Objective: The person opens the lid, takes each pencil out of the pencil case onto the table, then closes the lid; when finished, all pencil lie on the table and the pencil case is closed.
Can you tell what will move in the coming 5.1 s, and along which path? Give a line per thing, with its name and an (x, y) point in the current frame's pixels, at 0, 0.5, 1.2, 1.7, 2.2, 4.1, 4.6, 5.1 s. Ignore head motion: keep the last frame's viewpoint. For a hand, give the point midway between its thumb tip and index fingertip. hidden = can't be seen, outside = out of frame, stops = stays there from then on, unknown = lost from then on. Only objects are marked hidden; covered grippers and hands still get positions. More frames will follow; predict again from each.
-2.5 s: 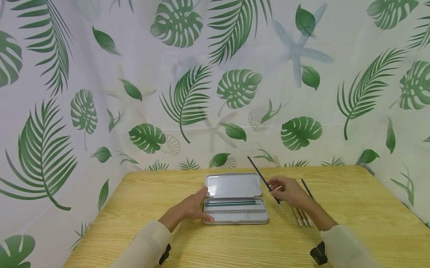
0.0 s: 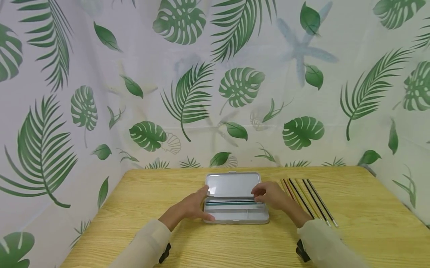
teal pencil: (233, 204) (231, 206) (230, 204) (236, 186) (271, 176) (328, 201) stops
right hand: (257, 192) (252, 198) (252, 199) (257, 190) (277, 181) (318, 192) (273, 186) (257, 193)

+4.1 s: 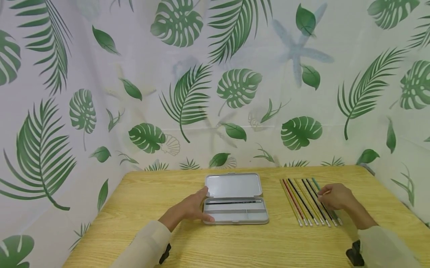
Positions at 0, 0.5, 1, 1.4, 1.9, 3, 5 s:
dark pencil: (232, 203) (232, 203) (232, 203) (232, 205) (231, 206) (257, 180) (332, 203)
right hand: (317, 192) (272, 186) (256, 194) (252, 197) (251, 201) (271, 186) (313, 191)

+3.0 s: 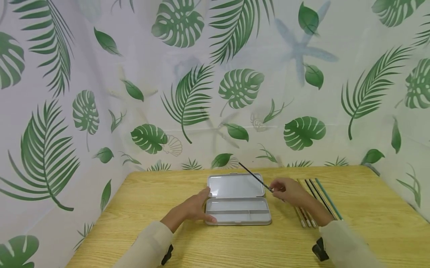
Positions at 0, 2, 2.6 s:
dark pencil: (259, 180) (336, 204) (336, 201)
right hand: (273, 186) (316, 192) (265, 178)

